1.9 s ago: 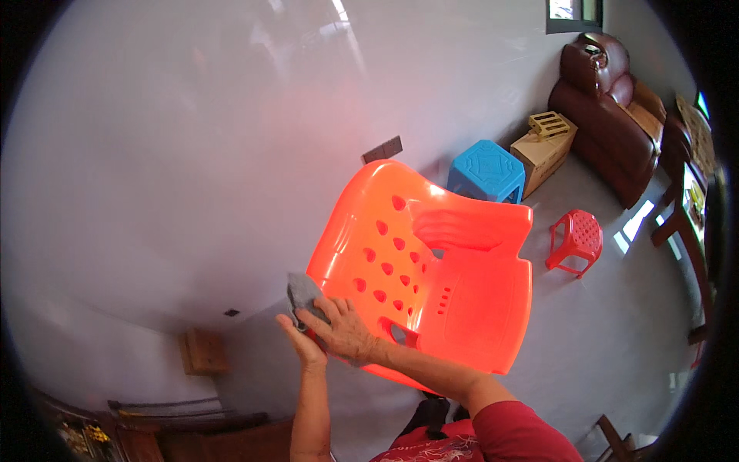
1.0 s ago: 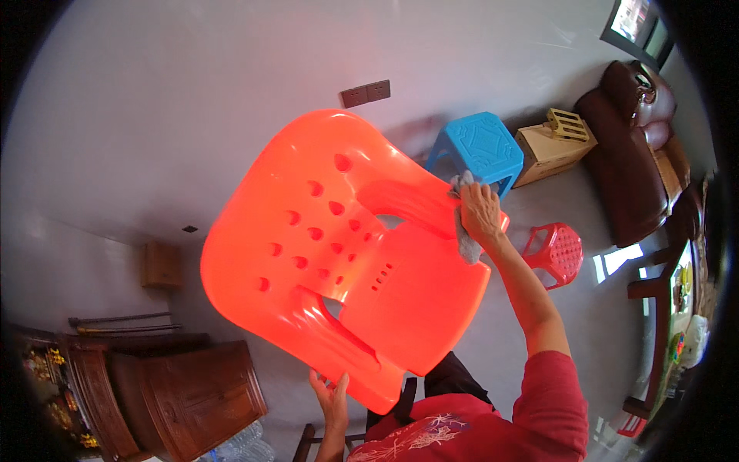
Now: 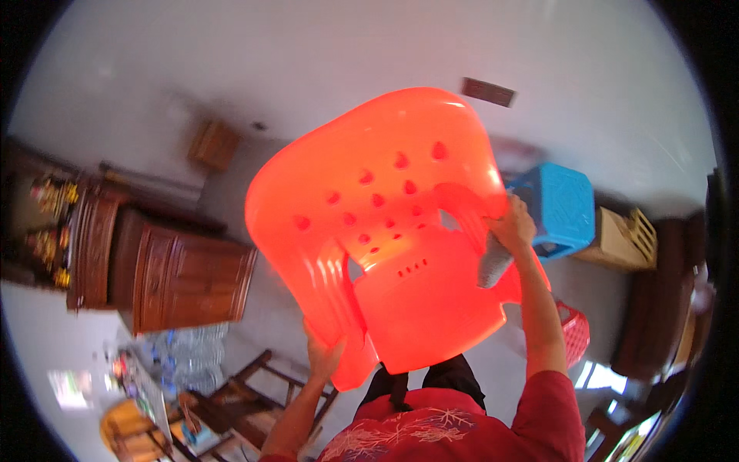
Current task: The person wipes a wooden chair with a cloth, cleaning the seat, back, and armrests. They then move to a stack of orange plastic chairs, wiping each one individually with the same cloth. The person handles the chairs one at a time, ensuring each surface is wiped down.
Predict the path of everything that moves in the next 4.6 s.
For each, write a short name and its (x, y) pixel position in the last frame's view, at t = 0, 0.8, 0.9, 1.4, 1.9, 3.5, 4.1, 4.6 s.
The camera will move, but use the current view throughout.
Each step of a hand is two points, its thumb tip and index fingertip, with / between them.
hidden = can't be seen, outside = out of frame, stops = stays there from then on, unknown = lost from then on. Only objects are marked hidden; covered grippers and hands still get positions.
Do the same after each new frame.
grey cloth: (494, 259) (529, 270) (537, 271) (566, 271) (559, 296) outside outside outside
orange plastic armchair: (395, 237) (423, 233) (428, 235) (470, 225) (466, 218) (614, 449) (598, 444) (553, 457)
left hand: (344, 336)/(313, 313) (356, 315)/(337, 301) (364, 306)/(343, 291) (396, 267)/(370, 253) (388, 269)/(377, 254) unknown
right hand: (487, 220)/(511, 204) (523, 231)/(538, 212) (533, 232)/(546, 214) (566, 231)/(575, 219) (562, 257)/(563, 253) (625, 448)/(623, 441) outside outside

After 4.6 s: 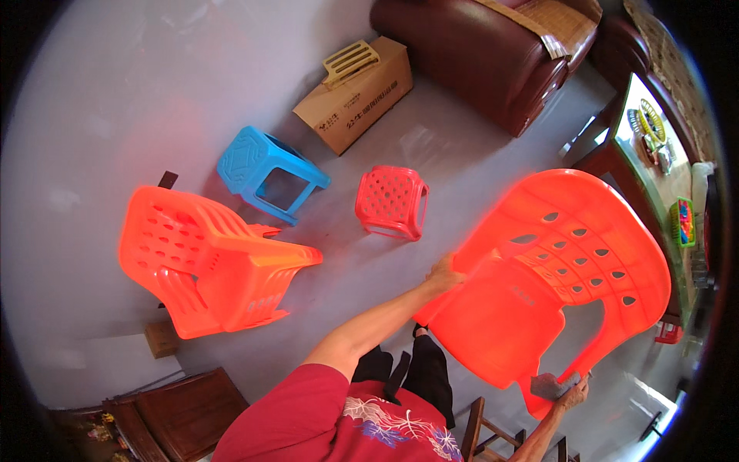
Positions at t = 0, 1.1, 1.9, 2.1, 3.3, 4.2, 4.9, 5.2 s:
grey cloth: (548, 387) (561, 380) (408, 318) (367, 388) (410, 327) (395, 343) (465, 323) (475, 310)
orange plastic armchair: (543, 283) (542, 300) (546, 316) (546, 316) (546, 316) (546, 316) (554, 292) (559, 282)
small red plastic stool: (391, 202) (391, 202) (391, 202) (391, 202) (371, 291) (374, 339) (385, 349) (385, 349)
left hand: (463, 278)/(456, 254) (490, 287)/(486, 268) (340, 378)/(350, 369) (306, 374)/(308, 380) (309, 327)/(309, 323) (322, 316)/(322, 312) (339, 308)/(337, 306) (343, 317)/(341, 315)
right hand: (589, 373)/(582, 374) (588, 369)/(587, 376) (410, 306)/(414, 303) (353, 387)/(360, 381) (396, 316)/(402, 308) (380, 340)/(383, 337) (468, 321)/(483, 319) (488, 294)/(503, 289)

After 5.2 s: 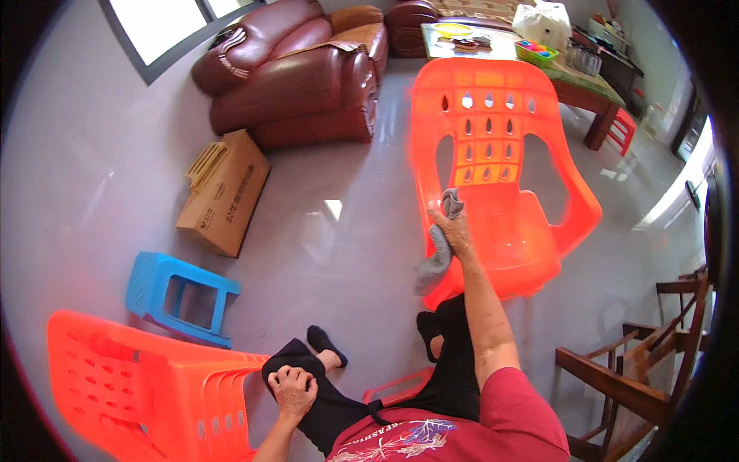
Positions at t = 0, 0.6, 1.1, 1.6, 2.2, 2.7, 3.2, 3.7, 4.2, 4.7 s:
grey cloth: (439, 243) (467, 248) (416, 254) (359, 320) (390, 315) (407, 245) (348, 300) (490, 264) (409, 329) (415, 278)
orange plastic armchair: (494, 185) (487, 169) (424, 172) (366, 230) (348, 242) (349, 251) (349, 249) (355, 244) (348, 244) (349, 245)
left hand: (313, 380)/(309, 378) (372, 333)/(367, 326) (370, 294)/(360, 290) (327, 335)/(335, 325) (296, 341)/(280, 329) (336, 330)/(324, 330) (329, 324)/(321, 328) (327, 319)/(319, 325) (322, 318)/(315, 325) (326, 316)/(320, 320)
right hand: (430, 210)/(441, 199) (441, 219)/(442, 204) (379, 230)/(377, 211) (345, 302)/(341, 284) (388, 327)/(385, 311) (402, 252)/(404, 237) (347, 316)/(344, 295) (478, 270)/(485, 267) (397, 342)/(400, 321) (400, 289)/(396, 272)

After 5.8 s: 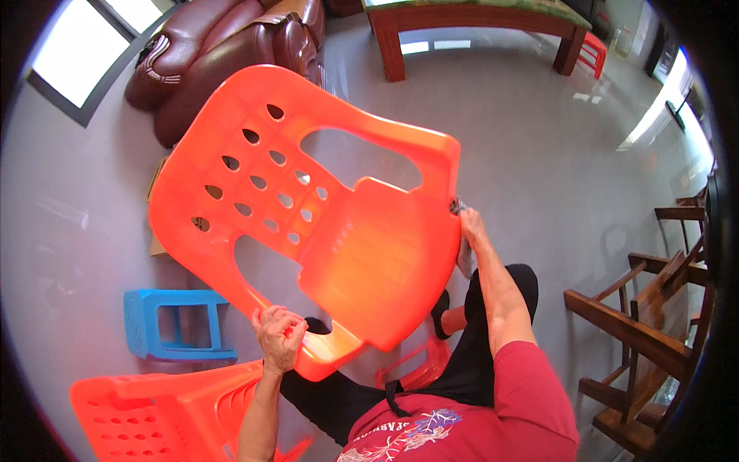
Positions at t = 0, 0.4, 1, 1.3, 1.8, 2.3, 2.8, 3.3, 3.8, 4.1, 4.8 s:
grey cloth: (462, 231) (443, 215) (439, 126) (426, 132) (229, 120) (270, 116) (289, 123) (268, 124) (296, 159) (292, 158) (242, 168)
orange plastic armchair: (318, 225) (319, 219) (311, 217) (309, 214) (305, 212) (302, 213) (299, 214) (303, 214) (303, 218) (301, 220) (305, 214)
left hand: (307, 323)/(303, 327) (308, 323)/(304, 324) (317, 329)/(309, 331) (318, 337)/(309, 339) (321, 342)/(311, 344) (320, 341)/(311, 342) (318, 339)/(311, 340) (318, 336)/(312, 339) (317, 333)/(312, 336) (317, 334)/(311, 337) (321, 332)/(316, 333)
right hand: (459, 208)/(460, 206) (450, 229)/(446, 215) (447, 138)/(450, 124) (385, 125)/(386, 112) (225, 133)/(215, 116) (280, 132)/(270, 111) (302, 134)/(294, 112) (275, 147)/(261, 129) (305, 180)/(292, 160) (302, 173)/(287, 156) (246, 171)/(238, 152)

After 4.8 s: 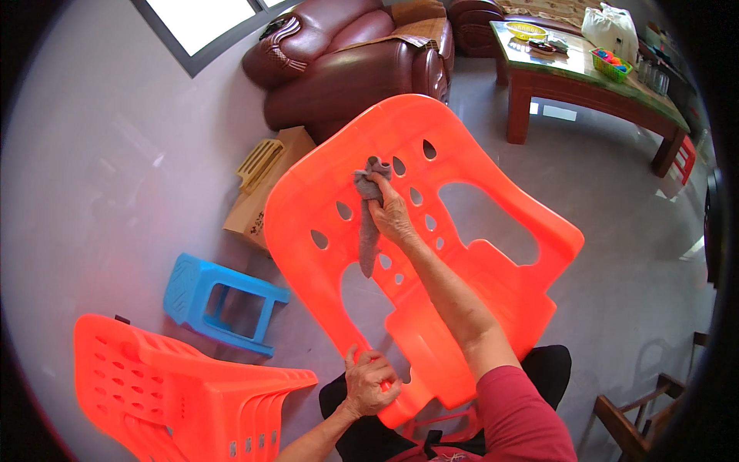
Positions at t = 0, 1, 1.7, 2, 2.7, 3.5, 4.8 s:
grey cloth: (371, 196) (391, 230) (409, 257) (433, 235) (404, 274) (391, 298) (420, 312)
right hand: (374, 201)/(371, 178) (397, 232)/(391, 214) (417, 252)/(413, 234) (432, 235)/(429, 223) (403, 277)/(402, 254) (396, 289)/(389, 272) (423, 300)/(420, 290)

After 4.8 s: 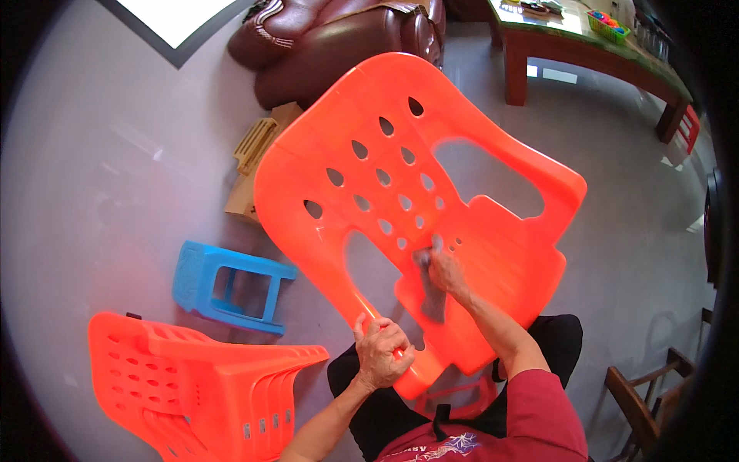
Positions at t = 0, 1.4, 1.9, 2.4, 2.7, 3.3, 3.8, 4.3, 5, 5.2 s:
grey cloth: (430, 277) (442, 230) (437, 239) (405, 261) (407, 269) (328, 198) (321, 203) (328, 300) (293, 161) (302, 224)
left hand: (410, 348)/(403, 349) (410, 354)/(404, 353) (410, 352)/(404, 353) (411, 350)/(405, 350) (410, 351)/(406, 352) (414, 351)/(407, 351) (416, 349)/(409, 348) (419, 349)/(414, 347) (430, 350)/(422, 351) (430, 344)/(423, 342)
right hand: (432, 265)/(429, 255) (449, 229)/(448, 218) (443, 235)/(440, 226) (408, 252)/(406, 240) (410, 259)/(408, 253) (340, 215)/(332, 200) (328, 224)/(316, 209) (348, 308)/(334, 304) (287, 179)/(291, 143) (304, 255)/(297, 212)

